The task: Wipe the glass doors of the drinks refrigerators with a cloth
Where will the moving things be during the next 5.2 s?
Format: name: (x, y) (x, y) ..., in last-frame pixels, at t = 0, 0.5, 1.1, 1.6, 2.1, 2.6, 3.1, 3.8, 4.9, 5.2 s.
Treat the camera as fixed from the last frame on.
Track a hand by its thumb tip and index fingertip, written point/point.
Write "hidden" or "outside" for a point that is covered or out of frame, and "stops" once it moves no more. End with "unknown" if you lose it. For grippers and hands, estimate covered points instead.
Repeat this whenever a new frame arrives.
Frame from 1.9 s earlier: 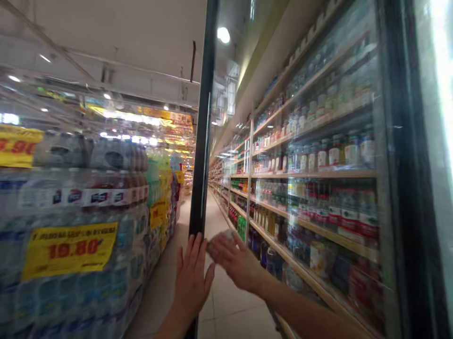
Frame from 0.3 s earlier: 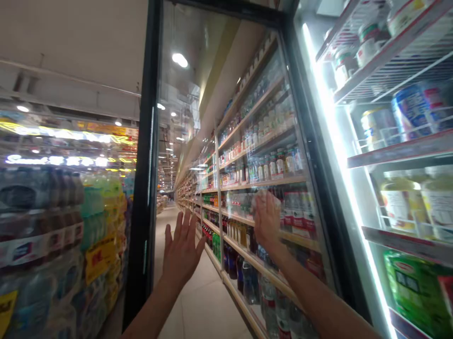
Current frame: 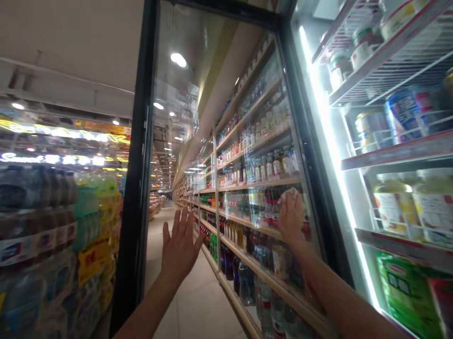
small grey-white cloth: (290, 199) (266, 196) (278, 171) (232, 171) (207, 182) (221, 182) (216, 192) (177, 177) (263, 197) (298, 245)
black-framed glass refrigerator door: (225, 184) (222, 183) (226, 184) (227, 186) (228, 188) (233, 185) (235, 188) (232, 189) (229, 199) (225, 199)
left hand: (201, 231)/(193, 212) (202, 220)/(196, 202) (186, 206)/(177, 190) (183, 209)/(177, 192) (181, 211)/(176, 194) (228, 191)/(224, 180) (220, 198)/(219, 190) (188, 183)/(178, 167) (272, 216)/(277, 202) (303, 255)/(311, 246)
right hand: (280, 209)/(281, 195) (273, 206)/(265, 195) (269, 183)/(263, 168) (232, 183)/(227, 171) (207, 194)/(196, 184) (245, 205)/(241, 191) (248, 209)/(245, 195) (253, 214)/(247, 200) (311, 234)/(307, 216) (319, 252)/(314, 233)

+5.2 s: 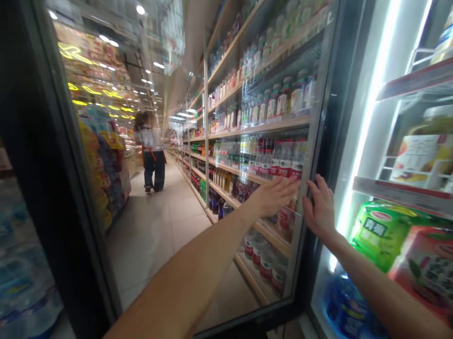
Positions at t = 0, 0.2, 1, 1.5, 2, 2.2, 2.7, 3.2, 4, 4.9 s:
small grey-white cloth: (285, 189) (290, 200) (242, 234) (185, 199) (151, 248) (115, 203) (174, 227) (183, 163) (240, 206) (229, 164)
black-framed glass refrigerator door: (205, 132) (207, 132) (210, 126) (213, 130) (216, 132) (215, 131) (214, 130) (210, 127) stops
left hand: (287, 199)/(298, 192) (293, 211)/(301, 202) (241, 238)/(255, 229) (177, 227)/(196, 215) (137, 262)/(159, 250) (119, 237)/(135, 218) (163, 235)/(183, 224) (187, 193)/(200, 178) (235, 214)/(250, 207) (228, 192)/(242, 179)
right hand: (305, 197)/(307, 179) (306, 213)/(308, 195) (278, 226)/(277, 208) (243, 219)/(237, 204) (220, 221)/(210, 209) (217, 220)/(207, 207) (222, 215)/(212, 200) (237, 213)/(229, 195) (263, 215)/(259, 197) (261, 213)/(257, 195)

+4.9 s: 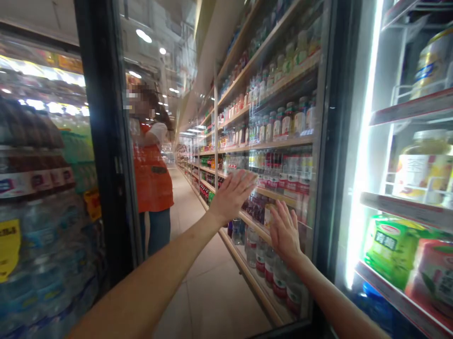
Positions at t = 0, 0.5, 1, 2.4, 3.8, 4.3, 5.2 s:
small grey-white cloth: (244, 182) (241, 219) (229, 183) (167, 226) (181, 196) (202, 193) (218, 228)
left hand: (243, 206)/(255, 195) (236, 227)/(252, 220) (225, 205)/(239, 194) (165, 236)/(178, 223) (180, 209)/(180, 191) (178, 227)/(163, 207) (198, 241)/(191, 224)
right hand: (274, 225)/(269, 209) (265, 227)/(259, 210) (262, 226)/(257, 209) (230, 232)/(219, 217) (203, 231)/(188, 215) (209, 216)/(200, 202) (222, 250)/(210, 235)

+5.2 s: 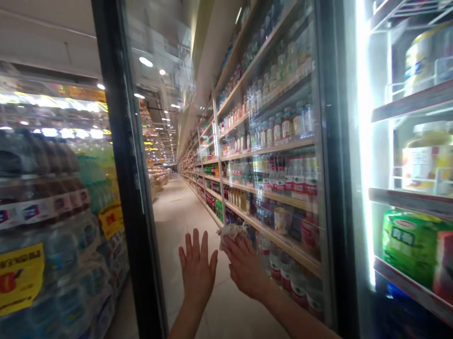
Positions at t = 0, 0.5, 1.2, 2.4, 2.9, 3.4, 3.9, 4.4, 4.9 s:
small grey-white cloth: (232, 234) (244, 239) (312, 224) (263, 210) (251, 203) (259, 191) (277, 170) (234, 162) (178, 162)
black-framed glass refrigerator door: (234, 160) (231, 159) (235, 158) (246, 154) (230, 146) (230, 147) (235, 149) (238, 147) (234, 149)
left hand: (214, 250)/(207, 233) (217, 253)/(208, 236) (216, 258)/(211, 241) (206, 247)/(201, 226) (204, 228)/(197, 209) (202, 228)/(197, 210) (198, 222)/(190, 202) (184, 227)/(174, 207) (155, 244)/(146, 222)
right hand: (239, 257)/(225, 243) (252, 263)/(238, 248) (291, 243)/(295, 226) (265, 233)/(256, 219) (259, 223)/(248, 209) (263, 208)/(254, 191) (269, 191)/(267, 171) (235, 178)/(223, 165) (179, 186)/(165, 175)

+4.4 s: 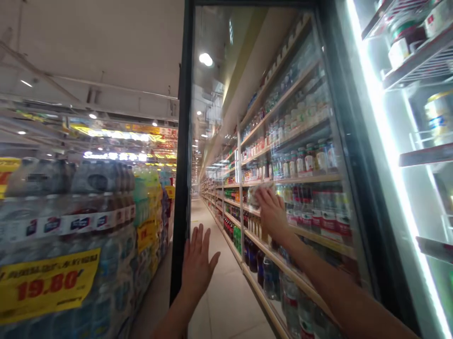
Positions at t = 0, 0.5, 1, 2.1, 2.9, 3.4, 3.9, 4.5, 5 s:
small grey-white cloth: (262, 194) (216, 191) (204, 201) (264, 288) (289, 305) (311, 277) (345, 254) (365, 292) (294, 275)
black-framed glass refrigerator door: (265, 181) (263, 184) (264, 186) (263, 186) (260, 190) (257, 189) (255, 187) (259, 188) (263, 187)
left hand: (215, 250)/(210, 230) (194, 262)/(191, 240) (180, 275)/(176, 251) (222, 325)/(235, 292) (237, 324)/(246, 294) (270, 315)/(271, 285) (275, 308)/(276, 279) (265, 301)/(267, 275) (252, 300)/(255, 272)
right hand: (262, 208)/(252, 196) (215, 211)/(205, 201) (203, 225)/(193, 211) (270, 308)/(252, 291) (291, 324)/(274, 302) (313, 304)/(300, 280) (337, 276)/(338, 256) (351, 296)/(356, 276) (295, 294)/(281, 273)

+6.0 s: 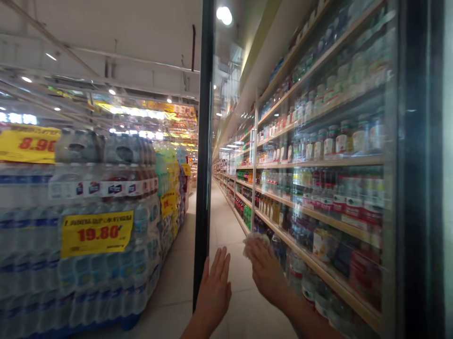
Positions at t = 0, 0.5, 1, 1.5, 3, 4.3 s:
small grey-white cloth: (255, 244) (216, 277) (217, 224) (218, 181) (305, 207) (321, 204)
black-framed glass refrigerator door: (292, 165) (294, 168) (292, 163) (291, 161) (282, 164) (281, 162)
left hand: (219, 279)/(230, 254) (197, 282)/(202, 259) (203, 251)/(206, 230) (201, 234)/(203, 213) (258, 230)/(258, 210) (268, 218)/(263, 197)
right hand: (260, 269)/(245, 252) (215, 298)/(204, 276) (213, 244)/(205, 230) (216, 205)/(208, 192) (302, 222)/(297, 204) (320, 217)/(310, 203)

